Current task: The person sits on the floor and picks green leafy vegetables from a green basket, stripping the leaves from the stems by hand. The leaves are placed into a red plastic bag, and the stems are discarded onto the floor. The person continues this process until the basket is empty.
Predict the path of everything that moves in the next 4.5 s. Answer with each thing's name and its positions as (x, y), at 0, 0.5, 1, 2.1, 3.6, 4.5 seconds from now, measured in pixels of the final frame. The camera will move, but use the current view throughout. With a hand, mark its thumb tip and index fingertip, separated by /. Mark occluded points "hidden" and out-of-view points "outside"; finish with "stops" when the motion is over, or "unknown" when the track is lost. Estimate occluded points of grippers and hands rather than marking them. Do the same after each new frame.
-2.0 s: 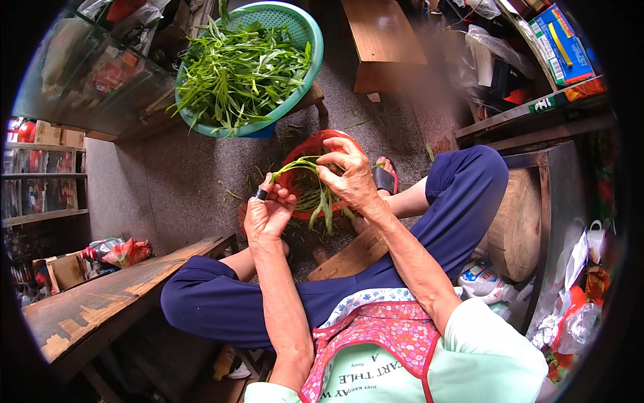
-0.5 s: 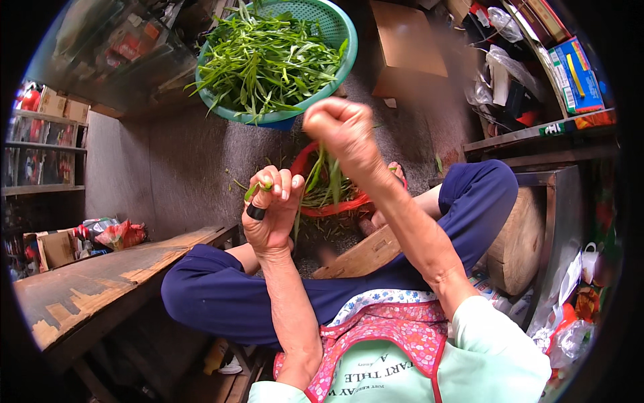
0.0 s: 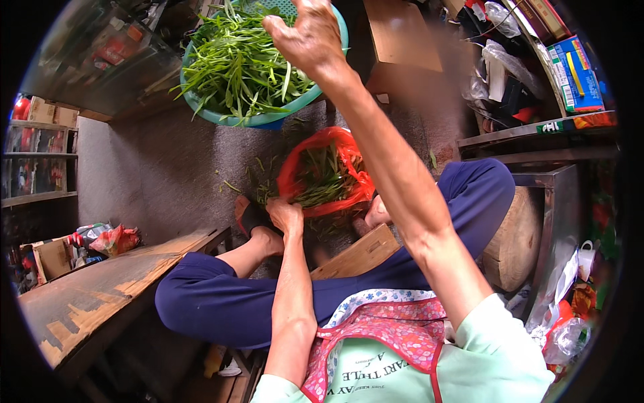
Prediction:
water spinach stalk: hidden (323, 190) (319, 181) (310, 187) (256, 63) hidden
left hand: (291, 203)/(287, 194) (303, 200)/(305, 192) (306, 182)/(307, 174) (280, 191)/(282, 183) (281, 197)/(272, 183) (266, 188)/(271, 191)
right hand: (271, 16)/outside (342, 178)/(340, 175) (331, 184)/(330, 172) (326, 185)/(327, 185) (280, 2)/outside (362, 169)/(360, 166)

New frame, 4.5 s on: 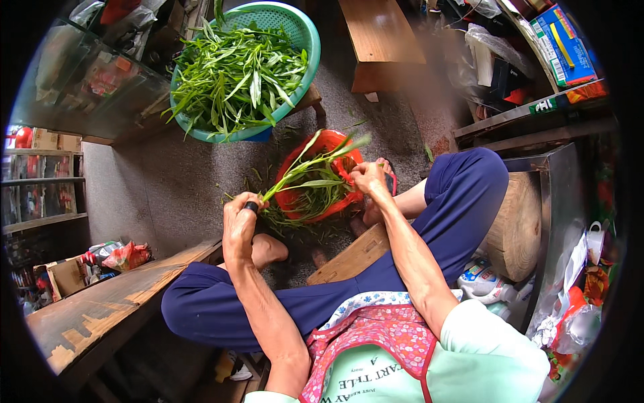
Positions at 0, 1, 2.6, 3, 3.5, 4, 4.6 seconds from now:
bunch of water spinach stalks: hidden hidden hidden (311, 190) (309, 182) (288, 188) (257, 198)
left hand: (256, 199)/(262, 202) (282, 199)/(286, 201) (302, 214)/(300, 212) (299, 193)/(302, 195) (300, 191)/(298, 196) (292, 202)/(282, 199) (266, 200)/(258, 201)
right hand: (354, 171)/(352, 169) (352, 148)/(348, 151) (339, 192)/(339, 192) (322, 192)/(323, 196) (339, 176)/(336, 182) (323, 179)/(323, 186) (328, 190)/(327, 187)

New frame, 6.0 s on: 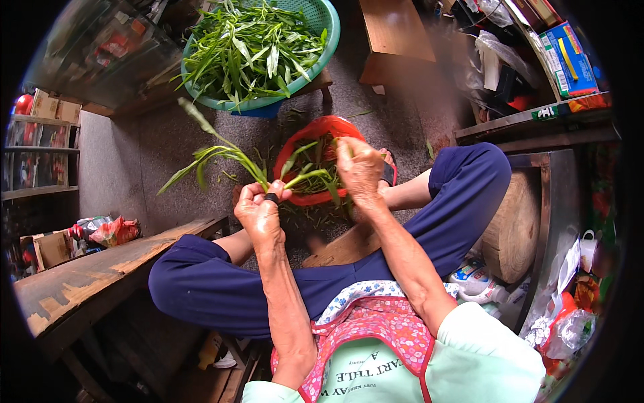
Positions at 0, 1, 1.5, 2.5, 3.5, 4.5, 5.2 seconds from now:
bunch of water spinach stalks: (257, 171) (268, 174) (302, 166) (310, 192) (303, 158) hidden hidden
left hand: (276, 181)/(269, 184) (290, 188)/(281, 187) (305, 200)/(302, 195) (268, 209)/(270, 204) (253, 194)/(253, 188) (288, 198)/(284, 194) (264, 165)/(267, 170)
right hand: (342, 142)/(343, 140) (306, 195)/(307, 190) (345, 133)/(335, 135) (351, 148)/(344, 154) (332, 92)/(335, 106) (338, 185)/(339, 182) (319, 155)/(317, 141)

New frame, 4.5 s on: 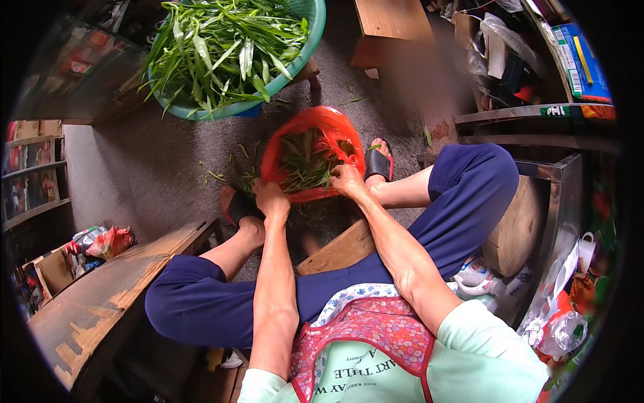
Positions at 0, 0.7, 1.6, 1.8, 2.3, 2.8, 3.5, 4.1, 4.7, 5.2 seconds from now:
water spinach stalk: hidden (287, 160) (309, 185) (298, 186) (313, 216) (294, 193) hidden hidden hidden hidden
left hand: (279, 194)/(275, 189) (248, 174)/(252, 177) (265, 193)/(264, 187) (277, 194)/(275, 186) (295, 202)/(295, 204) (275, 189)/(277, 191) (242, 198)/(238, 187) (285, 187)/(283, 177) (276, 170)/(280, 170) (290, 191)/(291, 186)
right hand: (331, 178)/(332, 174) (307, 158)/(305, 140) (335, 137)/(332, 131) (285, 193)/(281, 180) (298, 195)/(297, 185) (292, 197)/(292, 190) outside (274, 50)/(261, 39) (288, 78)/(287, 77) (296, 196)/(305, 194)

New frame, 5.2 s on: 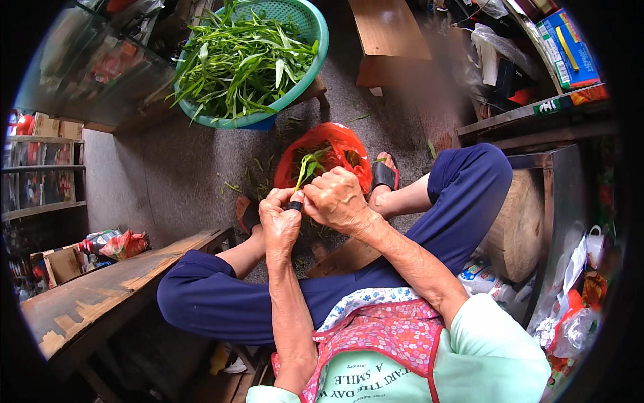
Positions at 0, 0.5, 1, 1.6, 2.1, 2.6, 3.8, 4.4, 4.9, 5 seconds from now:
water spinach stalk: (307, 168) (308, 175) (286, 155) hidden hidden hidden hidden hidden hidden hidden
water spinach stalk: hidden hidden hidden hidden hidden (315, 182) (302, 194) (319, 222) (321, 224) (314, 221)
left hand: (299, 195)/(301, 191) (303, 200)/(303, 194) (273, 193)/(272, 186) (302, 196)/(303, 190) (312, 205)/(311, 193) (307, 184)/(308, 182) (295, 194)/(299, 191) (293, 192)/(299, 196) (283, 191)/(292, 192) (255, 191)/(266, 191)
right hand: (305, 198)/(313, 197) (312, 178)/(313, 173) (313, 109)/(312, 110) (276, 75)/(281, 76) (340, 181)/(339, 179) (319, 169)/(325, 168) (307, 199)/(311, 192) (298, 195)/(304, 189) (301, 188)/(304, 183) (308, 165)/(311, 162)

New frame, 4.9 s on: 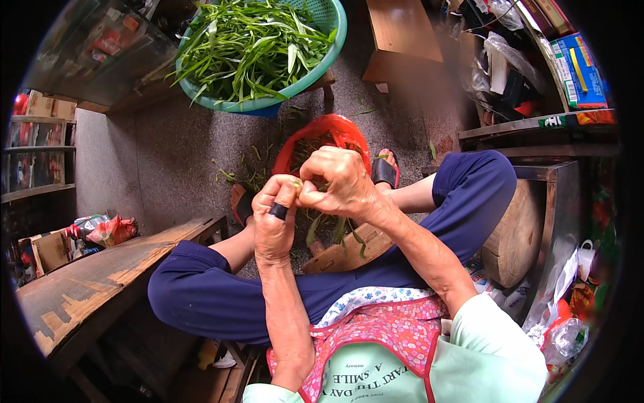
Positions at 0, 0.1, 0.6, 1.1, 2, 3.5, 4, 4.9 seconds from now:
bunch of water spinach stalks: hidden hidden hidden hidden (306, 165) (312, 179) (290, 221) (304, 196)
left hand: (289, 183)/(299, 184) (259, 181)/(271, 182) (271, 195)/(267, 191) (306, 195)/(303, 194) (310, 167)/(307, 160) (287, 172)/(282, 160) (262, 167)/(256, 155) (290, 170)/(285, 163)
right hand: (308, 180)/(312, 175) (319, 157)/(322, 155) (293, 69)/(300, 70) (333, 186)/(330, 183) (314, 171)/(313, 164) (319, 145)/(318, 145) (341, 146)/(340, 148) (325, 157)/(322, 158)

